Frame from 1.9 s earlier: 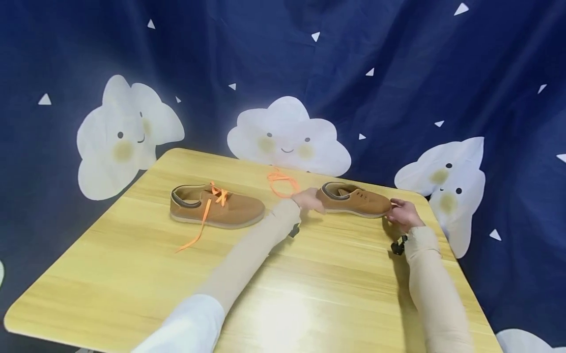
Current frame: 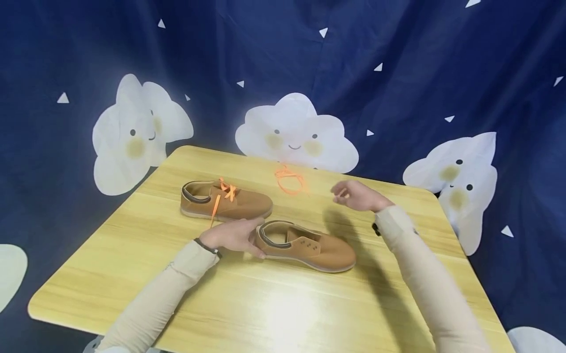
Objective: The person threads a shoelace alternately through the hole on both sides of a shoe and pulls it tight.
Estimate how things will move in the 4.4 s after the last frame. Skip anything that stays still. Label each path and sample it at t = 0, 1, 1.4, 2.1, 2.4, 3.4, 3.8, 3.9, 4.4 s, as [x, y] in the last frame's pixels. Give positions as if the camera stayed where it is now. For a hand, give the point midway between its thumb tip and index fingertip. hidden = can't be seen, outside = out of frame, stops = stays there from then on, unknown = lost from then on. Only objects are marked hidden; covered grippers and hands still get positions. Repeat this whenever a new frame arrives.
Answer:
orange shoelace: [290, 179] [293, 185] [314, 205] [327, 214] [330, 215] [320, 253] [328, 259] [329, 262] [324, 265]
left hand: [264, 243] [266, 237] [263, 232] [308, 209] [299, 210] [306, 231] [308, 235] [310, 239] [313, 232]
right hand: [331, 198] [301, 196] [311, 170] [322, 194] [337, 208] [322, 238] [324, 253] stops

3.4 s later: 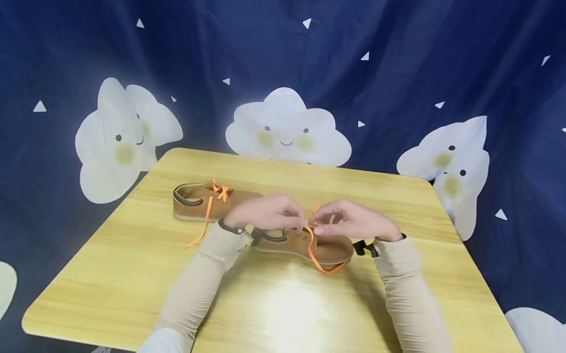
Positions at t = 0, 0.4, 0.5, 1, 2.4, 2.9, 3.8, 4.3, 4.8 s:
orange shoelace: [313, 249] [321, 255] [322, 258] [318, 261] [314, 264] [311, 262] [308, 249] stops
left hand: [299, 228] [301, 232] [303, 235] [306, 228] [311, 235] [310, 233] [314, 210] [310, 221] [308, 217]
right hand: [316, 233] [318, 249] [318, 252] [316, 250] [318, 256] [314, 244] [316, 219] [314, 226] [314, 229]

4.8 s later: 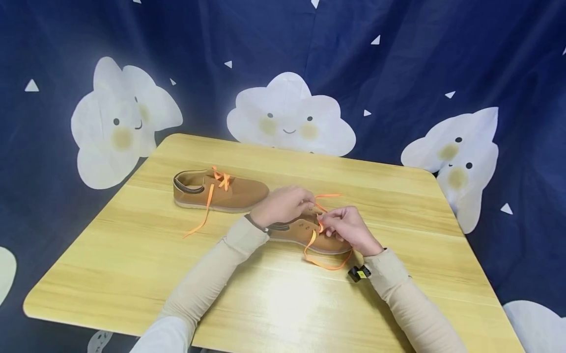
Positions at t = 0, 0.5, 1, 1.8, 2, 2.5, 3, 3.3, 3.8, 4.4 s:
orange shoelace: [312, 239] [312, 239] [313, 238] [311, 233] [312, 233] [312, 229] [313, 224] [318, 209] [322, 204] [328, 197]
left hand: [312, 209] [315, 210] [315, 213] [318, 207] [318, 206] [303, 226] [304, 223] stops
right hand: [317, 221] [317, 219] [321, 217] [317, 210] [316, 208] [317, 204] [321, 190] [328, 173] [345, 160] [364, 160]

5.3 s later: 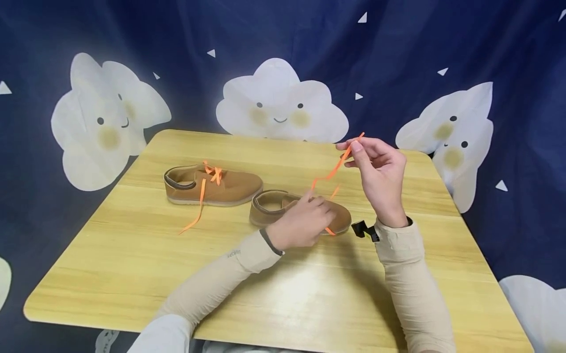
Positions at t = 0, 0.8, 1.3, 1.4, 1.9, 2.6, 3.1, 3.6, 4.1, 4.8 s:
orange shoelace: [320, 180] [318, 183] [311, 207] [310, 208] [310, 206] [308, 204] [306, 206] [307, 208] [307, 214] [306, 219]
left hand: [322, 225] [334, 213] [322, 245] [313, 242] [297, 207] [296, 203] [293, 196] [296, 207] stops
right hand: [348, 144] [345, 143] [346, 142] [346, 142] [362, 131] [364, 136] [370, 144] [331, 173] [311, 202] [317, 208]

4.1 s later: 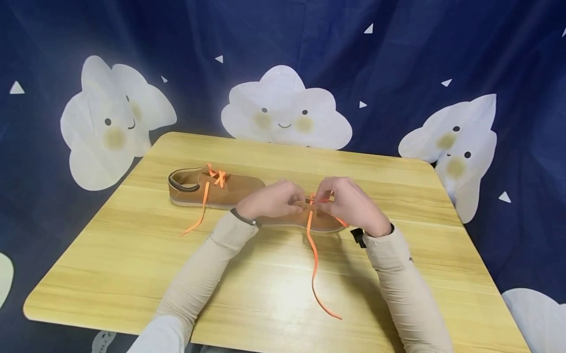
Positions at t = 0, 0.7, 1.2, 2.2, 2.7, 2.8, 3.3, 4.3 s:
left hand: [300, 211] [301, 210] [301, 210] [304, 211] [304, 205] [304, 200] [306, 178] [281, 145]
right hand: [314, 207] [319, 213] [312, 216] [334, 212] [331, 217] stops

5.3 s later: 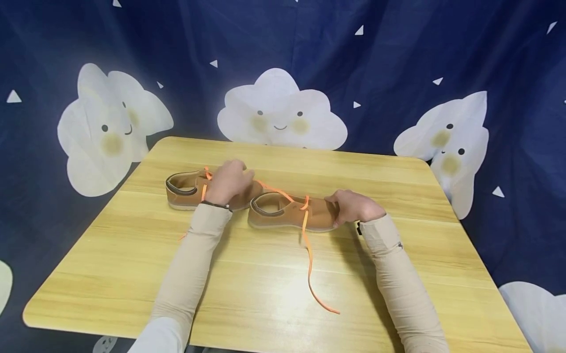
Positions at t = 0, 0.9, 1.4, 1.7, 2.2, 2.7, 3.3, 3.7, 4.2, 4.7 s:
left hand: [247, 176] [288, 205] [289, 206] [288, 206] [286, 207] [285, 208] [280, 207] [278, 201] [280, 190] [273, 190]
right hand: [326, 213] [308, 206] [308, 208] [304, 204] [305, 209] [303, 212] [302, 216] [302, 211] [318, 215] [317, 215]

